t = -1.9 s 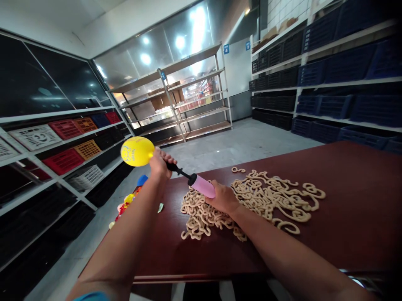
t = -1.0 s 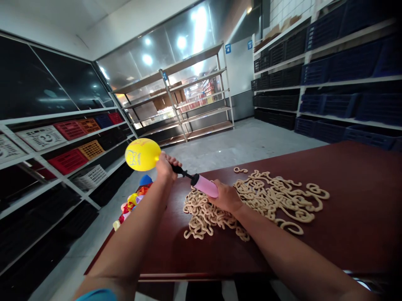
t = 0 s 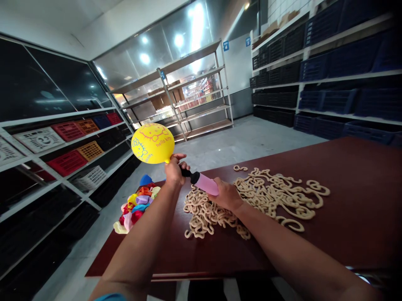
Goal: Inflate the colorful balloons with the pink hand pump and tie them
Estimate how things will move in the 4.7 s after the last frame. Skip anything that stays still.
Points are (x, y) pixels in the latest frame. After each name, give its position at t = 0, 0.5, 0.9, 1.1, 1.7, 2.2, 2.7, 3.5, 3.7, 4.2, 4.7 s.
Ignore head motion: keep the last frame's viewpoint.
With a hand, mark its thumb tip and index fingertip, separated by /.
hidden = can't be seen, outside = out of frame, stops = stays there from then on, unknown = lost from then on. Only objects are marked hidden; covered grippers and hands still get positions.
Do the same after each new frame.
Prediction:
yellow Hello Kitty balloon: (153, 144) (105, 128) (150, 141) (119, 134) (148, 146) (94, 131) (139, 146) (146, 150) (125, 145) (131, 144) (109, 145)
left hand: (180, 159)/(179, 155) (148, 145)/(143, 140) (179, 158)/(175, 159) (157, 148)/(152, 150) (178, 161)/(174, 164) (146, 149)/(140, 151) (175, 162)/(170, 164) (179, 164)/(174, 166) (164, 158)/(160, 160) (168, 159)/(164, 162) (153, 158)/(148, 159)

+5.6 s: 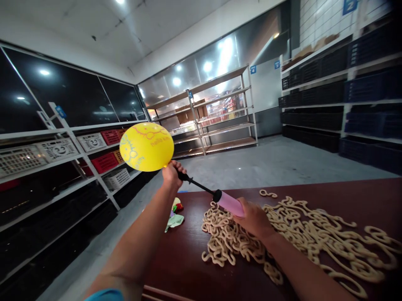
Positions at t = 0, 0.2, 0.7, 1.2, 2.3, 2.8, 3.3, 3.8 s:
yellow Hello Kitty balloon: (146, 147) (141, 150) (165, 156) (159, 160) (175, 158) (143, 155) (162, 157) (158, 168)
left hand: (179, 164)/(175, 165) (179, 165)/(174, 166) (194, 173)/(190, 176) (190, 174)/(186, 176) (201, 177)/(199, 180) (179, 168)/(175, 168) (191, 173)/(189, 175) (192, 176)/(189, 178)

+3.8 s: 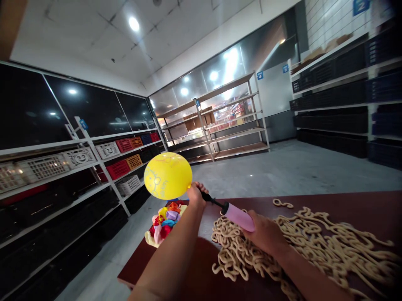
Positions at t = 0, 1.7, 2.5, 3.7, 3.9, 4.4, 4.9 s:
yellow Hello Kitty balloon: (168, 176) (182, 183) (276, 182) (196, 189) (200, 185) (224, 190) (218, 194)
pink hand pump: (236, 215) (317, 250) (299, 244) stops
beige string tie: hidden hidden hidden (242, 226) (241, 218) (234, 220) (235, 222)
left hand: (200, 183)/(197, 186) (213, 211)/(211, 211) (253, 238)/(252, 239) (212, 204)/(216, 208) (224, 209)/(227, 214) (228, 210)/(231, 217) (233, 215)/(237, 221)
right hand: (248, 226)/(247, 216) (263, 226)/(265, 219) (246, 219)/(240, 217) (241, 221)/(244, 227) (245, 212)/(247, 218) (239, 225)/(237, 224) (240, 228)/(235, 221)

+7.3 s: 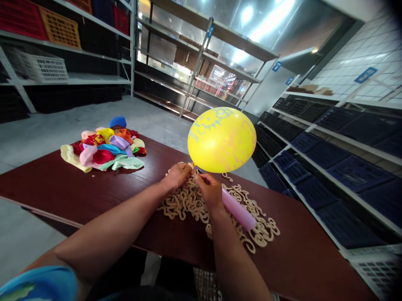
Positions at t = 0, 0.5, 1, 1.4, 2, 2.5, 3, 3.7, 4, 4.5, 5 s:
yellow Hello Kitty balloon: (222, 140) (207, 150) (203, 151) (199, 150) (190, 148) (194, 150) (199, 146) (211, 140) (218, 137) (218, 141) (218, 141)
light purple balloon: (121, 143) (121, 143) (121, 143) (121, 143) (121, 143) (121, 143) (121, 143) (121, 143) (121, 143) (135, 142) (150, 141)
beige string tie: (192, 168) (195, 175) (198, 177) (200, 177) (198, 177) (205, 181) (201, 174) (189, 162) (185, 158) (198, 158) (198, 158)
left hand: (193, 164)/(192, 174) (194, 171)/(193, 180) (196, 175)/(195, 183) (201, 174)/(196, 184) (199, 173)/(198, 183) (205, 177)/(199, 186) (199, 171)/(195, 180) unknown
right hand: (197, 175)/(196, 177) (198, 178)/(196, 176) (199, 176)/(200, 180) (204, 177)/(203, 179) (201, 174)/(200, 172) (212, 173)/(210, 174) (210, 172)/(209, 171) (203, 176)/(204, 168) (201, 176)/(202, 168) (199, 176)/(198, 171) (199, 176)/(197, 171)

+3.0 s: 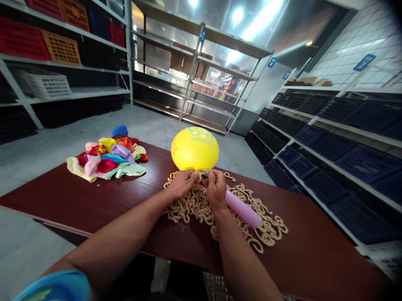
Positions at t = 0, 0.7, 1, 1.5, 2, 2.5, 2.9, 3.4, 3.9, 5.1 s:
yellow Hello Kitty balloon: (195, 150) (205, 144) (210, 140) (211, 143) (211, 143) hidden hidden hidden hidden hidden
pink hand pump: (240, 207) (240, 207) (240, 207) (240, 207) (240, 207) (240, 207) (240, 207) (240, 207) (227, 197) (199, 183)
light purple balloon: (122, 151) (122, 151) (122, 151) (136, 149) (151, 147) (197, 178) (205, 175) (194, 172) (172, 164) (171, 164)
beige string tie: (201, 176) (189, 165) (184, 161) (197, 160) (197, 160) hidden hidden hidden hidden hidden
right hand: (211, 174)/(210, 173) (204, 177)/(205, 170) (203, 178)/(203, 170) (201, 179)/(199, 173) (201, 178)/(198, 173) (199, 180)/(196, 174) (208, 174)/(205, 173) (197, 185)/(207, 163) (229, 201)/(235, 194) (207, 194)/(209, 179)

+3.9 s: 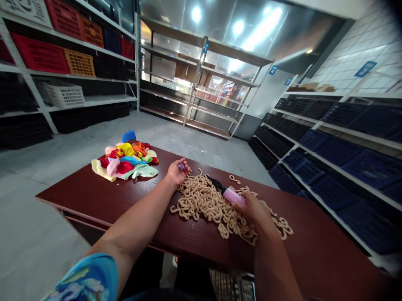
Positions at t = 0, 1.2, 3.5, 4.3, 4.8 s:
pink hand pump: (233, 197) (208, 183) (211, 171) (215, 173) (213, 176)
light purple balloon: (182, 166) (181, 167) hidden (175, 99) (179, 136)
right hand: (235, 201)/(240, 195) (214, 194)/(216, 180) (210, 183)/(215, 177) (210, 184)/(216, 177) (208, 187)/(214, 180)

